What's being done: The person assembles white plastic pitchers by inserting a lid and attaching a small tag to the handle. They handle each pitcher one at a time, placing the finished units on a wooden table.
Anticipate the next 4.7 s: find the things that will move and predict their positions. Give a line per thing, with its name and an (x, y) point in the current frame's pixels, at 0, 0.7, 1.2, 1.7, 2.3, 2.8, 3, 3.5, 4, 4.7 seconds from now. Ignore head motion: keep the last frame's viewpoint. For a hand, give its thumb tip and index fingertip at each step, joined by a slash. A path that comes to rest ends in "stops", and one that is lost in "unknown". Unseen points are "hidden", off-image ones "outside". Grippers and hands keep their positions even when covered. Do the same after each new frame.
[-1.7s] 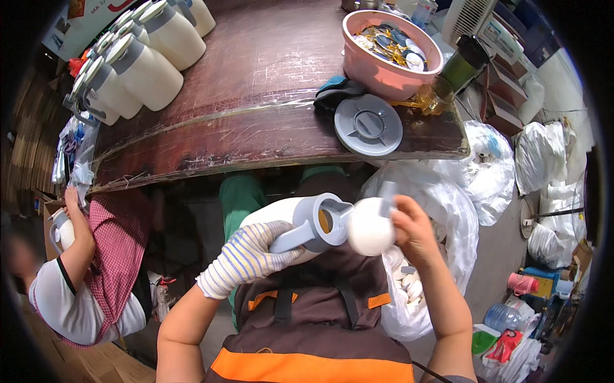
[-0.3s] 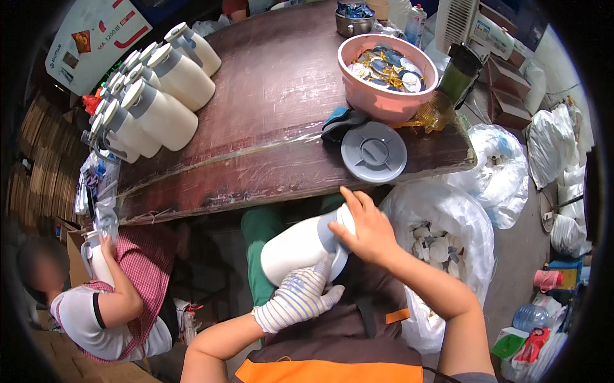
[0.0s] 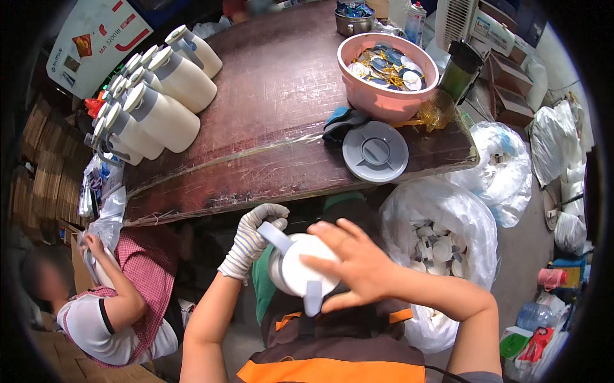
white pitcher with grey handle: (288, 265) (290, 244) (292, 229) (293, 237) (278, 244) (284, 254) (275, 260) (212, 242) (134, 176) (125, 170)
white pitcher lid with grey lever: (311, 265) (282, 179) (260, 167) (261, 185) (229, 199) (253, 202) (246, 211) (169, 203) (100, 163) (95, 158)
round tag with gold string: hidden hidden (410, 59) (290, 226) (247, 240) (328, 184) (315, 233) (161, 255) (115, 182) (111, 173)
left hand: (288, 225)/(289, 214) (287, 263)/(294, 260) (286, 233)/(301, 234) (293, 236)/(297, 230) (275, 241)/(276, 232) (276, 242)/(277, 234) (258, 248)/(255, 231) (163, 243)/(162, 225) (141, 193)/(131, 193) (221, 173)/(216, 168)
right hand: (326, 304)/(307, 254) (372, 119)/(369, 111) (419, 56)/(419, 55) (318, 214)/(316, 214) (310, 235)/(292, 223) (336, 203)/(346, 198) (331, 241)/(340, 234) (335, 266)/(335, 264) (351, 266)/(350, 268) (358, 245)/(348, 260)

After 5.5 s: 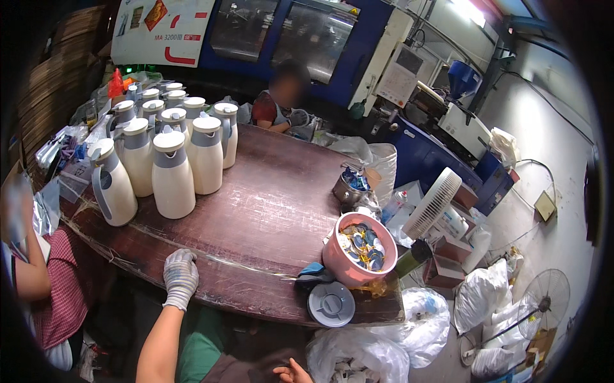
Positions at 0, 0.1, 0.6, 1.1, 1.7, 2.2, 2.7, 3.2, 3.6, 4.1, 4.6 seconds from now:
white pitcher with grey handle: hidden hidden (292, 120) (292, 120) (280, 170) (271, 179) (257, 373) (271, 358) (278, 362) (247, 371) (263, 361)
white pitcher lid with grey lever: hidden hidden hidden hidden hidden hidden hidden hidden (341, 362) (270, 377) (291, 347)
left hand: (192, 263)/(193, 258) (192, 263)/(193, 258) (195, 264)/(195, 259) (200, 265)/(197, 258) (200, 267)/(199, 260) (200, 266)/(198, 260) (258, 337)/(258, 332) (258, 347)/(255, 338) (260, 362)/(261, 351) (249, 346)/(252, 336) (265, 374)/(263, 356)
right hand: (292, 358)/(273, 369) (289, 359)/(272, 369) (285, 361)/(274, 370) (289, 344)/(279, 348) (285, 177)/(292, 154) (282, 195)/(291, 185) (317, 374)/(320, 362) outside/(328, 371) (332, 369)/(339, 352) outside/(260, 379) (284, 346)/(290, 327)

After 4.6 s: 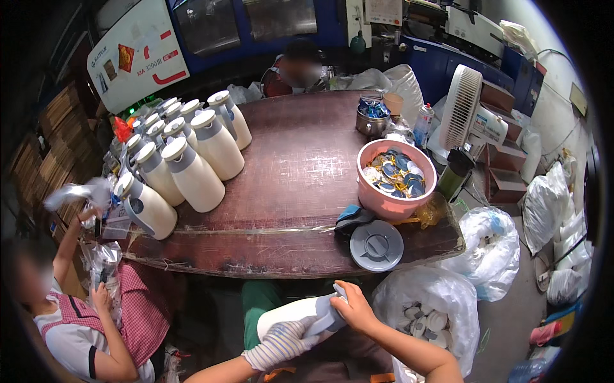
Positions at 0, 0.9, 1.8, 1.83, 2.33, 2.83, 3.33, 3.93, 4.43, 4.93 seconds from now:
white pitcher with grey handle: (297, 321) (304, 324) (302, 324) (302, 324) (314, 310) (302, 299) (306, 307) (298, 310) (299, 311) (303, 309)
white pitcher lid with grey lever: (341, 302) (329, 307) (338, 303) (338, 304) (305, 270) (300, 265) (300, 268) (298, 271) (299, 269) (307, 268)
round tag with gold string: hidden hidden hidden hidden hidden (417, 181) (416, 166) (319, 301) (279, 295) (302, 299)
left hand: (316, 335)/(315, 316) (305, 328)/(300, 307) (322, 339)/(318, 329) (331, 344)/(327, 334) (302, 309)/(308, 312) (289, 290)/(313, 305) (282, 293)/(307, 302) (297, 308)/(301, 304) (275, 295)/(275, 292) (291, 309)/(294, 299)
right hand: (331, 302)/(337, 280) (312, 319)/(320, 289) (326, 300)/(325, 295) (327, 299)/(326, 294) (399, 187)/(398, 182) (421, 169)/(421, 167) (420, 158)/(424, 160) (321, 305)/(318, 303) (330, 311)/(330, 306) (313, 303)/(300, 285)

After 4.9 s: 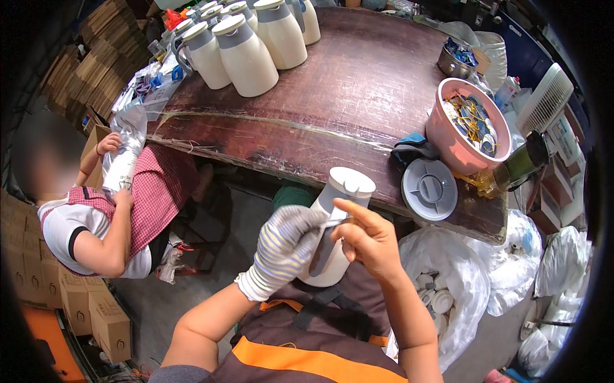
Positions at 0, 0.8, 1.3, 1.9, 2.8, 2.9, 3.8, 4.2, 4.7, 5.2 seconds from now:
white pitcher with grey handle: (331, 235) (315, 251) (308, 235) (231, 114) (172, 64) stops
white pitcher lid with grey lever: (351, 181) (349, 204) (330, 180) (200, 72) (160, 43) stops
round tag with gold string: (331, 220) (387, 234) (293, 199) (206, 115) hidden hidden hidden hidden hidden hidden
white pitcher with grey handle: (247, 58) (247, 58) (247, 58) (247, 58) (246, 58) (245, 57) (216, 63) stops
left hand: (313, 229)/(321, 217) (301, 228)/(298, 214) (279, 216)/(276, 202) (208, 118)/(199, 103) (263, 102)/(265, 82) (264, 96)/(266, 74) (287, 135)/(283, 127) (284, 130)/(282, 126) stops
right hand: (343, 229)/(334, 202) (379, 244)/(392, 248) (346, 264)/(354, 259) (353, 277)/(353, 274) (352, 268)/(354, 268) (353, 266)/(355, 263) stops

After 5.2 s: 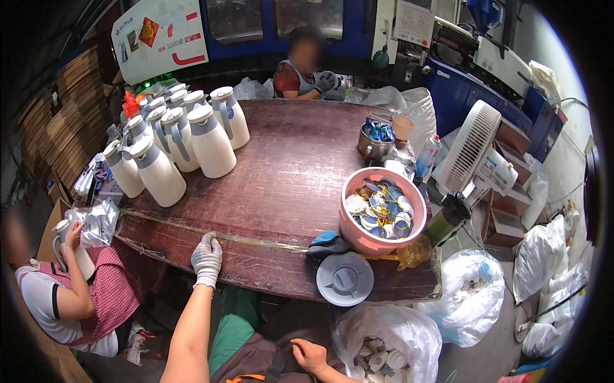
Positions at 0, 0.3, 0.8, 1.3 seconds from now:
right hand: (294, 346)/(293, 342) (294, 346)/(294, 341) (292, 345)/(293, 338) (324, 309)/(322, 301)

